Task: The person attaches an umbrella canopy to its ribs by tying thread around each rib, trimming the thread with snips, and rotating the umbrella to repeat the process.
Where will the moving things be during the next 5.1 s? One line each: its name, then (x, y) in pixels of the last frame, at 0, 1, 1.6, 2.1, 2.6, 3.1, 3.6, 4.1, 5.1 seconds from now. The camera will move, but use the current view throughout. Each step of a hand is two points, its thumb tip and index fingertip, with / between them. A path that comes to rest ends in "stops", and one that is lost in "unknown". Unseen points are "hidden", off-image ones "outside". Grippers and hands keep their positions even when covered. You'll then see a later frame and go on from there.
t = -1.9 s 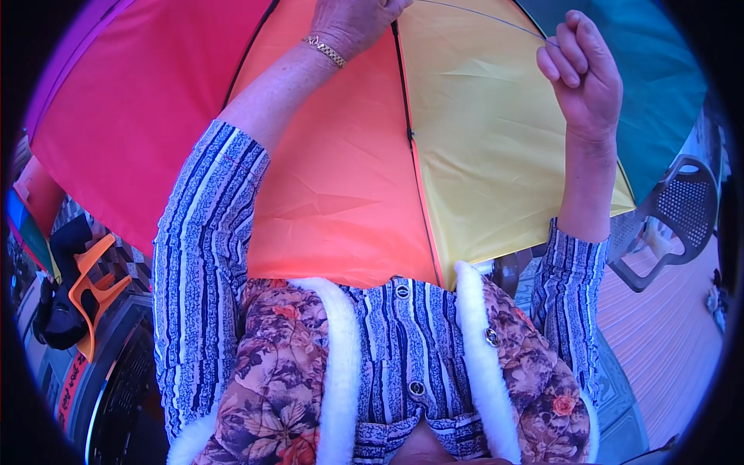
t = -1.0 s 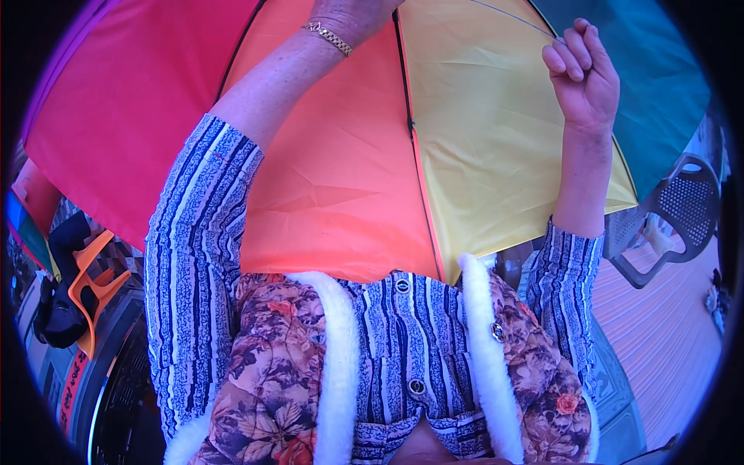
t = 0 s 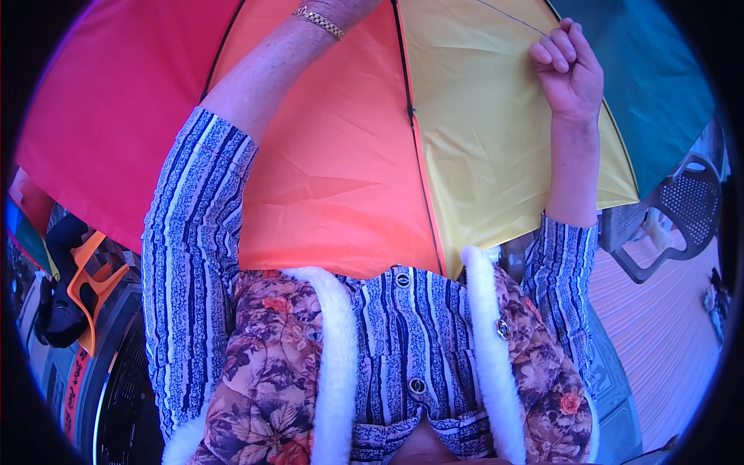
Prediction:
rainbow umbrella: (360, 116) (362, 122) (366, 97) (363, 73) (369, 68) (369, 68) (369, 68) (369, 68) (361, 26)
black thread snips: hidden hidden hidden outside outside outside outside (337, 13) (276, 55)
needle with blue thread: (517, 20) (528, 25) (507, 3) outside outside outside (636, 43) (554, 92) (498, 108)
left hand: outside outside outside outside outside outside outside (351, 21)/(336, 23) (274, 57)/(259, 57)
right hand: (576, 29)/(568, 25) (571, 23)/(561, 19) (595, 27)/(585, 20) unknown

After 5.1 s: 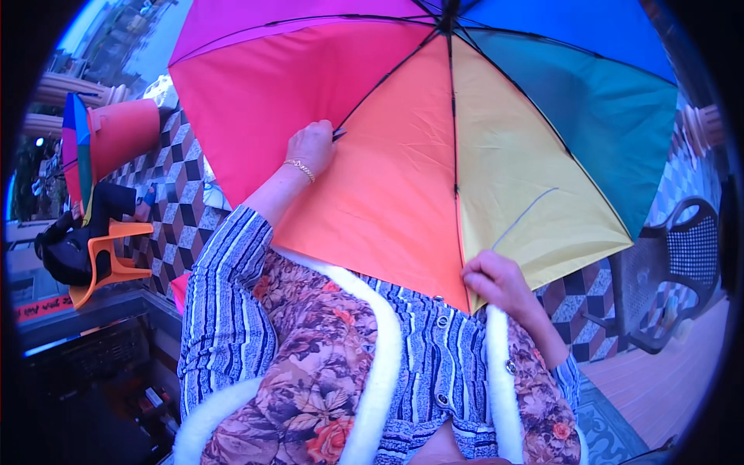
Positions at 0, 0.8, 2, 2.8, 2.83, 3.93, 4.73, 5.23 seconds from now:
rainbow umbrella: (413, 122) (427, 85) (369, 54) (370, 109) (370, 109) (360, 118) (360, 126) (360, 128)
black thread snips: (337, 136) (334, 136) (371, 115) (328, 120) (327, 120) (321, 118) stops
needle with blue thread: (520, 216) (522, 221) hidden (458, 139) (458, 139) (444, 127) stops
left hand: (335, 137)/(322, 134) (338, 139)/(327, 134) (377, 120)/(365, 122) (345, 115)/(346, 122) (344, 114)/(345, 121) (341, 112)/(341, 115) stops
right hand: (471, 277)/(469, 272) (479, 295)/(485, 290) (550, 204)/(551, 204) (389, 132)/(385, 129) (386, 131)/(383, 128) (364, 116)/(365, 117) stops

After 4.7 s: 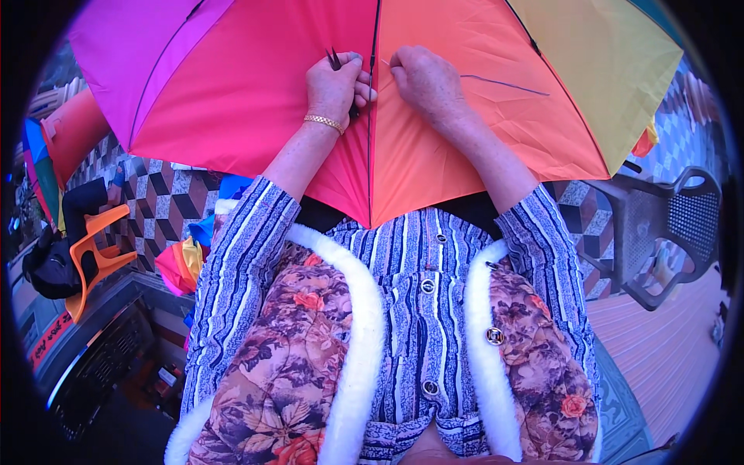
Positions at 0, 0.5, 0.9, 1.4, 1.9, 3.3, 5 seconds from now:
rainbow umbrella: (378, 76) (378, 78) (379, 83) (380, 89) (384, 93) (383, 102) hidden
needle with blue thread: (488, 79) (488, 79) (489, 79) (486, 75) (472, 81) (464, 82) (413, 35)
right hand: (397, 66)/(399, 63) (393, 66)/(394, 64) (393, 64)/(394, 62) (385, 58)/(385, 54) (374, 75)/(386, 77) (381, 72)/(381, 76) (491, 1)/outside

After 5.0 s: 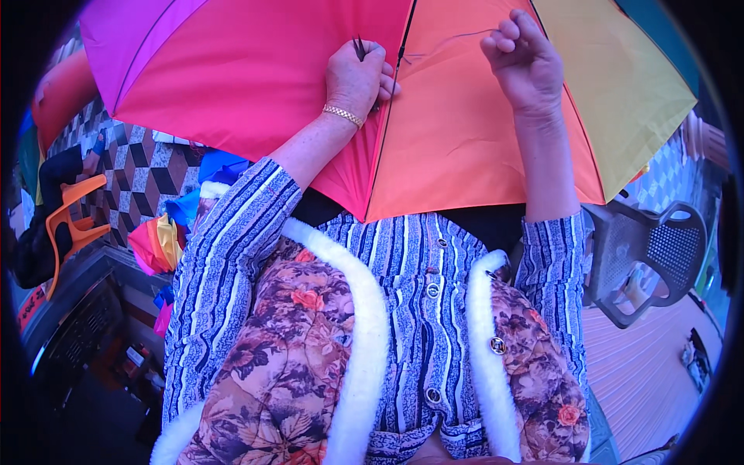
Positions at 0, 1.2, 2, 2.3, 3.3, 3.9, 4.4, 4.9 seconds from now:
rainbow umbrella: hidden hidden (400, 88) (401, 95) (406, 98) stops
black thread snips: hidden hidden (353, 46) (349, 47) (369, 47) (377, 47) (385, 44) (380, 47)
needle with blue thread: (453, 38) (404, 59) (406, 50) (395, 52) (404, 51) (406, 52) (420, 63) (411, 54)
right hand: (538, 24)/(530, 15) (416, 59)/(415, 59) (414, 62)/(423, 55) (410, 66)/(413, 64) (409, 72)/(410, 78) (414, 72)/(413, 79) (419, 75)/(423, 80) (408, 66)/(411, 78)

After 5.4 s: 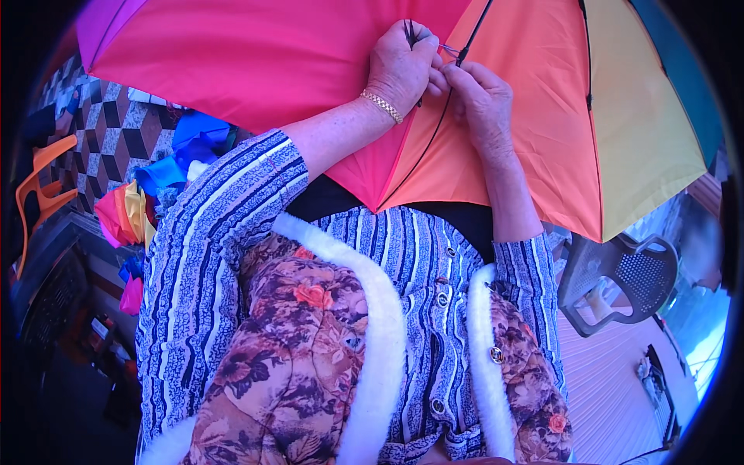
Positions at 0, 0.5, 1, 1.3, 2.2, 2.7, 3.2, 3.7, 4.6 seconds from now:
black thread snips: (410, 35) (415, 35) (416, 36) (425, 37) (418, 32) stops
needle with blue thread: (449, 50) (450, 51) (450, 51) (451, 55) (461, 50) (459, 67) (467, 59) (467, 57) (459, 53)
right hand: (451, 68)/(445, 76) (452, 67)/(444, 74) (450, 66)/(442, 72) (449, 67)/(441, 74) (471, 58)/(472, 53) (463, 96)/(462, 94) (474, 88)/(479, 75) (471, 82)/(476, 74) (467, 60)/(463, 57)

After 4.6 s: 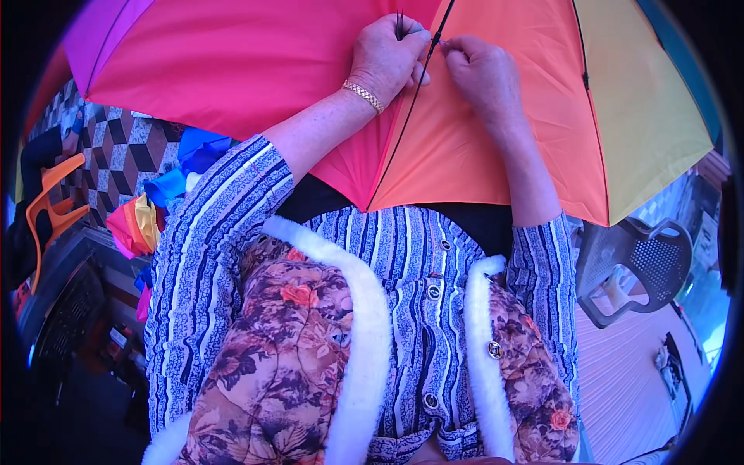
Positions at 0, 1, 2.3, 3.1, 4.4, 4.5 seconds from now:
rainbow umbrella: (418, 93) (417, 94) (411, 98) (420, 84) (419, 70) (420, 71)
black thread snips: (400, 28) (399, 29) (395, 32) (391, 35) (409, 10) (417, 10)
needle with blue thread: (443, 43) (445, 45) (437, 47) (456, 51) (508, 45) (516, 46)
left hand: (428, 34)/(421, 41) (425, 35)/(418, 42) (421, 33)/(414, 40) (420, 36)/(416, 42) (427, 20)/(416, 5) (431, 23)/(422, 7)
right hand: (452, 49)/(448, 46) (455, 54)/(454, 43) (447, 50)/(447, 44) (486, 55)/(482, 58) (603, 65)/(599, 63) (607, 67)/(602, 65)

